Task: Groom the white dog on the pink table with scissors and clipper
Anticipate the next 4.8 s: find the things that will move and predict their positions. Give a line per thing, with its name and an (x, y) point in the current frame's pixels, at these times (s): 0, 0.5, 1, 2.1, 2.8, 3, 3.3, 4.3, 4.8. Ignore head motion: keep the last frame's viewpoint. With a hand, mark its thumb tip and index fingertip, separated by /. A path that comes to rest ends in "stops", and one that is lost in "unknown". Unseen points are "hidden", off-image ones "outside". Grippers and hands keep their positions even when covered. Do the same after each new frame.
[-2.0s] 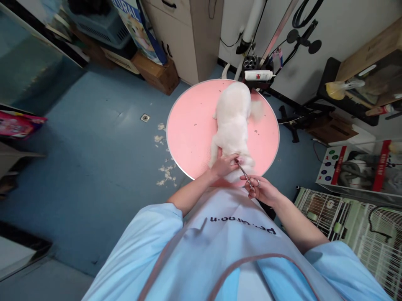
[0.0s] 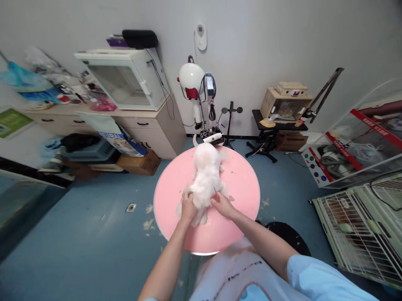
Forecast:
metal scissors: (217, 195) (222, 198) (230, 194) (216, 216) (223, 197) (223, 198) (220, 201) (214, 212) (210, 217)
white dog: (206, 177) (208, 177) (211, 178) (211, 178) (212, 173) stops
left hand: (198, 199)/(198, 197) (202, 194)/(202, 192) (206, 197)/(207, 194) (205, 196)/(204, 194) (216, 205)/(212, 194) (214, 210)/(210, 193) (211, 208)/(207, 192) (205, 205)/(204, 193) (208, 205)/(206, 192)
right hand: (212, 201)/(211, 200) (209, 202)/(212, 198) (223, 193)/(222, 196) (218, 210)/(213, 207) (217, 199)/(218, 200) (211, 199)/(213, 203) (208, 203)/(211, 203) unknown

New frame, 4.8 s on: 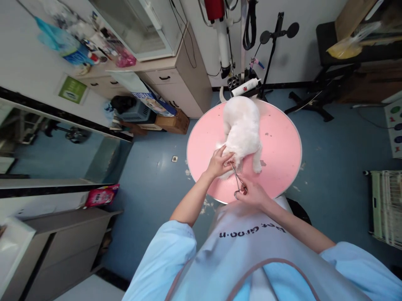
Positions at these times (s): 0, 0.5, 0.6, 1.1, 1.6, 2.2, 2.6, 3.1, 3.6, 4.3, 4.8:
right hand: (237, 193)/(234, 178) (240, 193)/(235, 183) (241, 192)/(235, 179) (241, 193)/(234, 181) (242, 191)/(236, 186) (241, 191)/(236, 182) (240, 189)/(238, 182) (248, 182)/(241, 178) (249, 182)/(242, 180) (246, 183)/(241, 179) (244, 191)/(240, 184)

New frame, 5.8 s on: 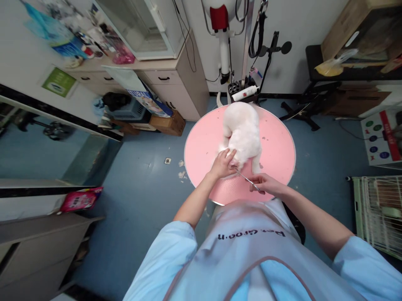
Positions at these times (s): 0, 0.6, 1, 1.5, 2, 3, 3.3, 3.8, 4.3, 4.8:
right hand: (251, 188)/(244, 184) (251, 191)/(246, 189) (249, 189)/(244, 185) (248, 192)/(243, 184) (241, 193)/(240, 186) (248, 200)/(244, 188) (253, 192)/(247, 179) (252, 191)/(245, 187) (249, 191)/(244, 185) (244, 191)/(240, 183)

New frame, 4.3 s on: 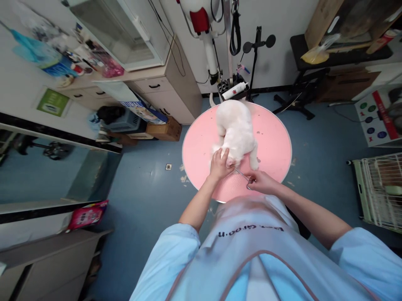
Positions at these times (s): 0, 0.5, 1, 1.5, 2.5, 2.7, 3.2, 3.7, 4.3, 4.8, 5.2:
right hand: (248, 185)/(242, 181) (243, 186)/(239, 179) (241, 184)/(240, 178) (240, 185)/(239, 180) (239, 190)/(237, 182) (238, 191)/(236, 180) (240, 190)/(234, 180) (239, 189)/(235, 179) (239, 190)/(234, 179) (240, 187)/(238, 178) (240, 185)/(238, 178)

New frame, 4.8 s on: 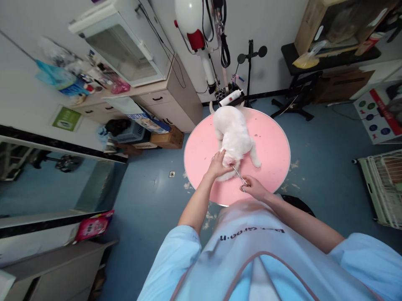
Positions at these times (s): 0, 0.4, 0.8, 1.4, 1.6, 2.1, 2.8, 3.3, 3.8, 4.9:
metal scissors: (241, 177) (241, 177) (240, 179) (239, 179) (240, 178) (240, 179) (241, 177) (240, 171) (248, 165) (242, 173)
left hand: (233, 169)/(225, 149) (233, 168)/(226, 149) (233, 168)/(226, 150) (234, 169)/(225, 151) (235, 169)/(226, 152) (235, 169)/(226, 153) (235, 169)/(228, 155) (224, 155)/(226, 155) (220, 160)/(221, 157) (232, 159)/(236, 154)
right hand: (240, 188)/(237, 180) (240, 186)/(237, 179) (238, 187)/(236, 180) (237, 188)/(236, 181) (237, 184)/(238, 181) (237, 187)/(238, 182) (241, 189)/(239, 179) (240, 180)/(240, 176) (238, 163)/(242, 169) (233, 166)/(236, 173)

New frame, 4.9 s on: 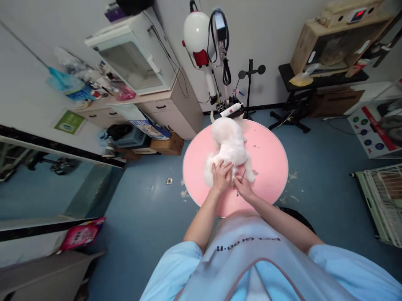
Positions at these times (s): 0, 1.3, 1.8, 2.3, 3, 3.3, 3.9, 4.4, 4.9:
metal scissors: (240, 184) (353, 189) (357, 178) (238, 166) (232, 172) (232, 170) (231, 184) (232, 182) (230, 180)
left hand: (231, 170)/(235, 165) (216, 154)/(216, 163) (218, 156)/(217, 164) (209, 158)/(206, 158) (223, 174)/(217, 164) (222, 173)/(215, 160) (223, 174)/(218, 159) stops
right hand: (232, 177)/(235, 184) (345, 183)/(344, 182) (346, 177)/(343, 179) (228, 168)/(230, 167) (222, 172)/(225, 172) (223, 169)/(227, 174) (236, 196)/(228, 183) (234, 191)/(230, 186) (233, 189)/(229, 185)

